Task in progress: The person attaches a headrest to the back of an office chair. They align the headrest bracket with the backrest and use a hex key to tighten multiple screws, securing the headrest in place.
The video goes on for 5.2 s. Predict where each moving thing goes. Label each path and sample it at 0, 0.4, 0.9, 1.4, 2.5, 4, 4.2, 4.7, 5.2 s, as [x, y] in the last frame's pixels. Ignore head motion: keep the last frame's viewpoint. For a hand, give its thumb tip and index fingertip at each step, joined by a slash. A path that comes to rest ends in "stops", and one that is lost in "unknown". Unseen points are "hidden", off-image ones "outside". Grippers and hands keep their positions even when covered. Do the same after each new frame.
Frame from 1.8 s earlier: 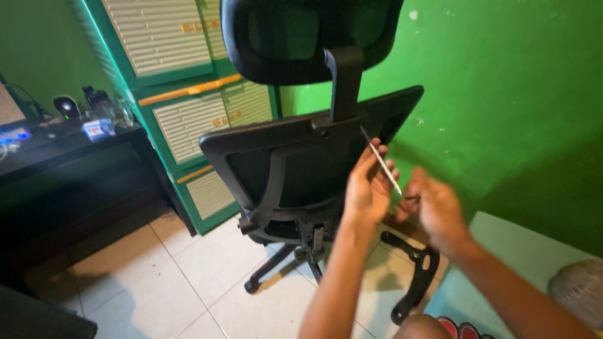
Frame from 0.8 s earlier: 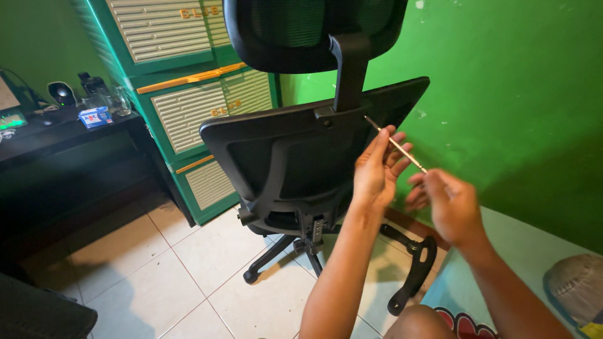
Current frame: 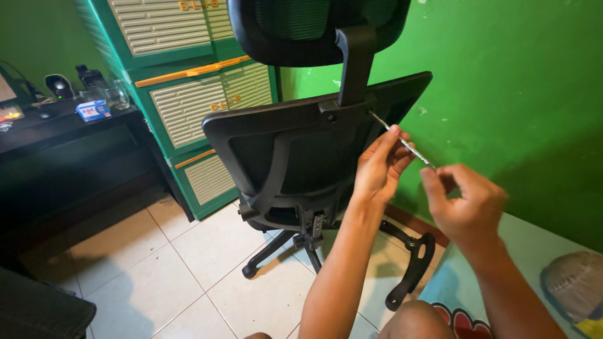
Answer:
silver L-shaped hex key: [405, 143] [405, 147] [408, 141] [398, 146] [394, 153] [396, 142] [393, 144] [400, 142] [418, 134]
left hand: [392, 131]/[399, 132] [394, 133]/[397, 137] [394, 136]/[405, 127] [394, 136]/[396, 138] [390, 139]/[392, 144] [388, 137]/[397, 135] [385, 138]/[394, 136] [390, 136]/[403, 135] [379, 120]/[389, 116]
right hand: [430, 170]/[435, 174] [410, 187]/[433, 171] [451, 154]/[432, 173] [421, 169]/[404, 186] [391, 191]/[415, 177] [413, 166]/[423, 193] [410, 167]/[406, 189] [415, 169]/[423, 180] [449, 146]/[434, 172]

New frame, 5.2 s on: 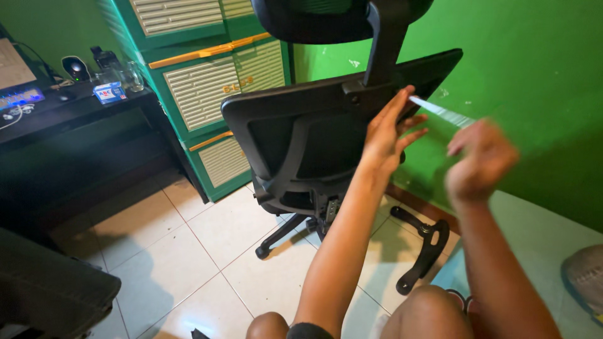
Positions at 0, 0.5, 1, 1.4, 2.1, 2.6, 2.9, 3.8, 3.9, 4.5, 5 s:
silver L-shaped hex key: [441, 112] [417, 130] [434, 128] [391, 130] [379, 134] [383, 126] [381, 134] [381, 125] stops
left hand: [398, 98]/[409, 93] [395, 104]/[408, 97] [396, 106]/[411, 99] [364, 106]/[376, 96] [354, 105]/[367, 97] [354, 103]/[366, 101] [355, 102]/[367, 100] [370, 112]/[388, 113] [373, 114]/[391, 115] [380, 120]/[394, 122] [378, 120]/[392, 124]
right hand: [476, 124]/[457, 154] [439, 161]/[426, 177] [474, 156]/[454, 165] [416, 162]/[413, 162] [393, 171]/[403, 166] [401, 155]/[419, 169] [400, 156]/[398, 197] [408, 139]/[406, 171] [410, 137]/[405, 169] [416, 136]/[401, 170] [428, 135]/[399, 172]

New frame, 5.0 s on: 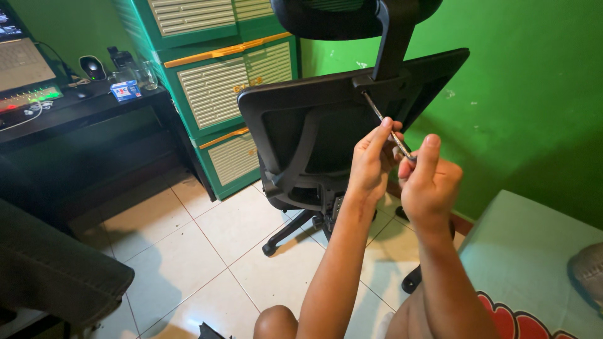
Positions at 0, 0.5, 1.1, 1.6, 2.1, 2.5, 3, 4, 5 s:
silver L-shaped hex key: [389, 129] [394, 129] [385, 131] [418, 188] [443, 138] [392, 118] [405, 120] [392, 112] [387, 98]
black office chair with headrest: [343, 136] [343, 136] [343, 136] [343, 136] [347, 135] [342, 134] [341, 138] [338, 139] [330, 141]
left hand: [385, 124]/[399, 128] [387, 126]/[402, 129] [380, 124]/[396, 131] [412, 177]/[414, 180] [381, 95]/[361, 65] [377, 100]/[360, 72] [378, 106]/[342, 74] [383, 119]/[337, 83] [379, 112]/[335, 84]
right hand: [433, 138]/[405, 173] [439, 138]/[409, 175] [426, 137]/[407, 167] [438, 195]/[435, 191] [427, 134]/[416, 131] [367, 122]/[368, 116] [403, 139]/[406, 129] [407, 112]/[402, 106] [415, 99]/[396, 94]

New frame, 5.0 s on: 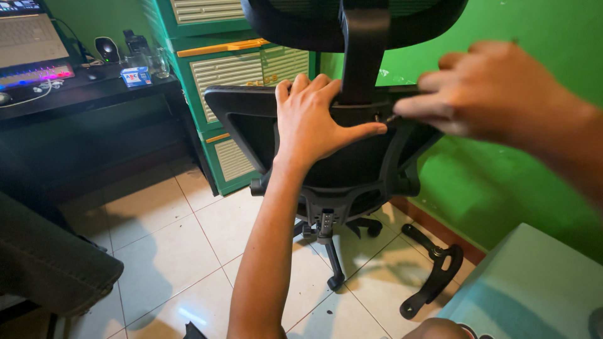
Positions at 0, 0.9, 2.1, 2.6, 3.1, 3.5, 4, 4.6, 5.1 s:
silver L-shaped hex key: [396, 116] [413, 111] [405, 129] [405, 130] [414, 121] [383, 139] [360, 155] [360, 131] [355, 120]
black office chair with headrest: [334, 153] [334, 151] [336, 153] [341, 160] [348, 164] [343, 163] [343, 162] [349, 157] [352, 157]
left hand: [384, 132]/[339, 95] [384, 125]/[339, 97] [392, 125]/[345, 92] [409, 135]/[365, 92] [412, 138]/[373, 91] [353, 181]/[360, 87] [332, 171]/[345, 91] [311, 136]/[347, 88] [331, 124]/[321, 97]
right hand: [428, 121]/[406, 112] [412, 118]/[462, 110] [408, 134]/[423, 152] [387, 151]/[367, 156] [371, 146]/[350, 139] [364, 148]/[351, 160] [365, 157]/[380, 142] [367, 134]/[387, 123] [370, 122]/[391, 118]

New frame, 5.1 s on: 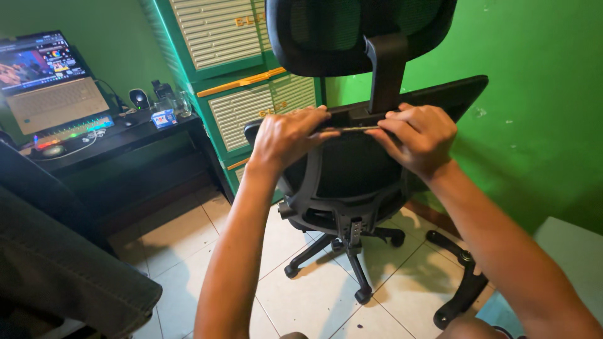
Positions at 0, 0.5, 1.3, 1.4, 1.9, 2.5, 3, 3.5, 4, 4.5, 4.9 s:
silver L-shaped hex key: [354, 129] [361, 119] [374, 115] [380, 113] [364, 178] [388, 157] [392, 147] [387, 140] [384, 129] [381, 124] [381, 138]
left hand: [334, 136]/[322, 114] [344, 117]/[321, 113] [346, 133]/[326, 110] [346, 132]/[326, 109] [349, 197]/[346, 179] [365, 201]/[355, 182] [374, 157]/[344, 106] [369, 146]/[338, 109] [364, 143]/[335, 106] [360, 138]/[336, 104] [352, 144]/[339, 103]
right hand: [368, 130]/[386, 123] [370, 123]/[389, 122] [398, 121]/[404, 120] [410, 124]/[414, 124] [376, 178]/[375, 164] [393, 171]/[388, 163] [406, 148]/[414, 146] [402, 139]/[412, 134] [401, 131]/[410, 122] [400, 124]/[408, 111] [397, 140]/[406, 132]

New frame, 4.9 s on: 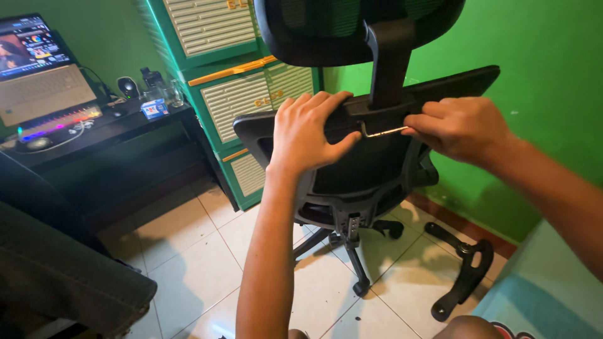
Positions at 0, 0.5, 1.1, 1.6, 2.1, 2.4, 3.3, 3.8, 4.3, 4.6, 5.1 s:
silver L-shaped hex key: [388, 131] [389, 133] [387, 136] [384, 143] [390, 128] [391, 135] [387, 144] [382, 134] [363, 148] [352, 150] [329, 141]
left hand: [359, 137]/[346, 94] [371, 141]/[345, 95] [371, 138]/[345, 97] [371, 139]/[347, 97] [370, 134]/[349, 96] [373, 139]/[351, 98] [388, 136]/[358, 95] [385, 149]/[358, 81] [337, 183]/[338, 100] [321, 167]/[337, 100] [305, 161]/[282, 101]
right hand: [405, 134]/[415, 125] [408, 136]/[413, 129] [405, 143]/[402, 139] [397, 151]/[391, 152] [415, 136]/[412, 132] [409, 138]/[410, 131] [392, 156]/[388, 168] [371, 158]/[346, 170] [361, 157]/[371, 154] [360, 149]/[376, 129] [335, 140]/[357, 122]

